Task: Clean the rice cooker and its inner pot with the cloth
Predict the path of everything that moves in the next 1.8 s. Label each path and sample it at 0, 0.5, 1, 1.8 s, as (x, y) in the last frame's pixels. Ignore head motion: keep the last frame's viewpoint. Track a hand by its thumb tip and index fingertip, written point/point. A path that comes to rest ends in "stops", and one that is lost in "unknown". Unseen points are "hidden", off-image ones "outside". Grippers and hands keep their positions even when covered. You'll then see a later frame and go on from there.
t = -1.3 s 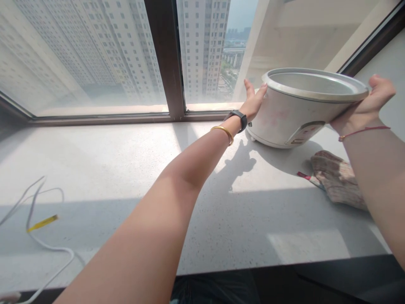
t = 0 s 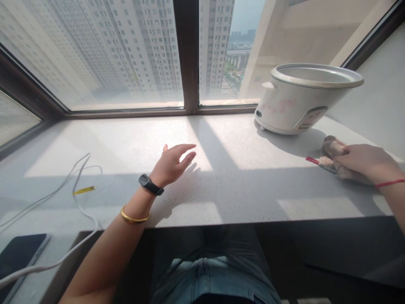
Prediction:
patterned cloth mitt: (342, 160) (316, 157) (296, 154) (307, 151)
left hand: (196, 153)/(199, 149) (196, 153)/(199, 150) (188, 149)/(190, 147) (162, 138)/(166, 140)

